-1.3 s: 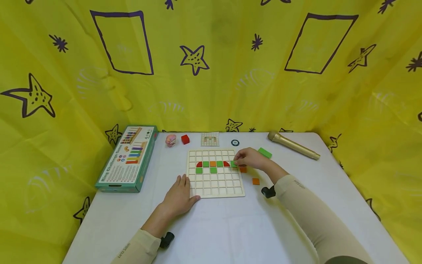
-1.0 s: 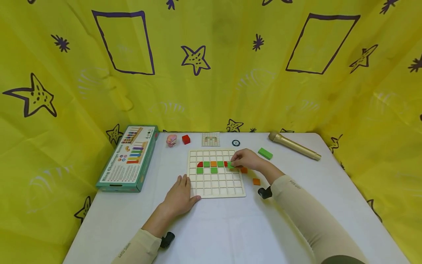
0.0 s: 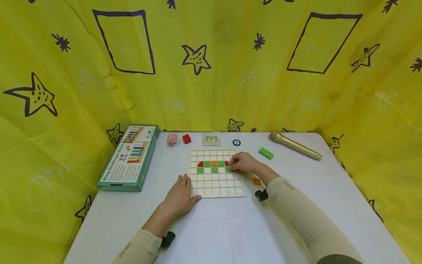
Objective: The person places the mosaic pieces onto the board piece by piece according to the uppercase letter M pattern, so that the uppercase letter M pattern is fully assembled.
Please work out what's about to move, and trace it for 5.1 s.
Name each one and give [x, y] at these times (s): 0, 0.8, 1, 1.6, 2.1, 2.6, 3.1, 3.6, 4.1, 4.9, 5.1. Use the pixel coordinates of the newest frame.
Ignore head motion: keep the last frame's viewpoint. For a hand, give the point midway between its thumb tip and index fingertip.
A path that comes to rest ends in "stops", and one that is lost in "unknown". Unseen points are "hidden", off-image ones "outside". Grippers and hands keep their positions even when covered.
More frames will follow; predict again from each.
orange square mosaic tile: [245, 170] [245, 170] [245, 170] [245, 170] [245, 170] [245, 170] [245, 169] [243, 166] [231, 169] [211, 172] [207, 173]
right hand: [233, 168] [232, 170] [232, 169] [242, 165] [248, 167] [248, 170] [248, 169] [246, 165] [233, 167] [213, 171] [210, 172]

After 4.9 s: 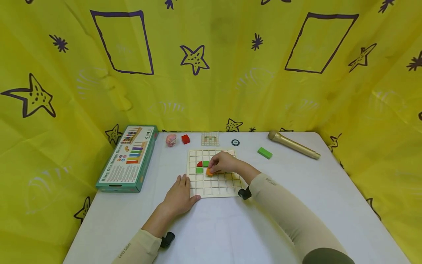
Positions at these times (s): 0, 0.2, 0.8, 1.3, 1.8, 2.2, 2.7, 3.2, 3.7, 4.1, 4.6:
orange square mosaic tile: [210, 172] [206, 173] [201, 176] stops
right hand: [212, 171] [209, 172] [203, 174] [202, 176] [202, 177] [202, 177] [209, 170] [224, 165] [238, 166] [249, 169] [258, 174]

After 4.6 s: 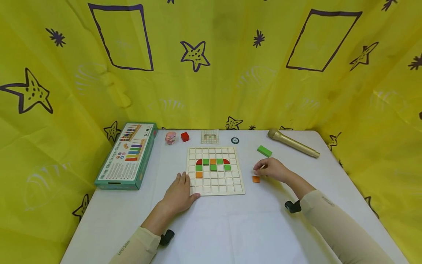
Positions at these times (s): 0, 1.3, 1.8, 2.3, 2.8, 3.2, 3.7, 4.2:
orange square mosaic tile: [256, 179] [256, 179] [254, 177] [246, 169] [240, 168] [235, 169] [231, 171] [228, 173]
right hand: [258, 172] [258, 180] [258, 176] [250, 169] [243, 168] [237, 168] [233, 170] [232, 173]

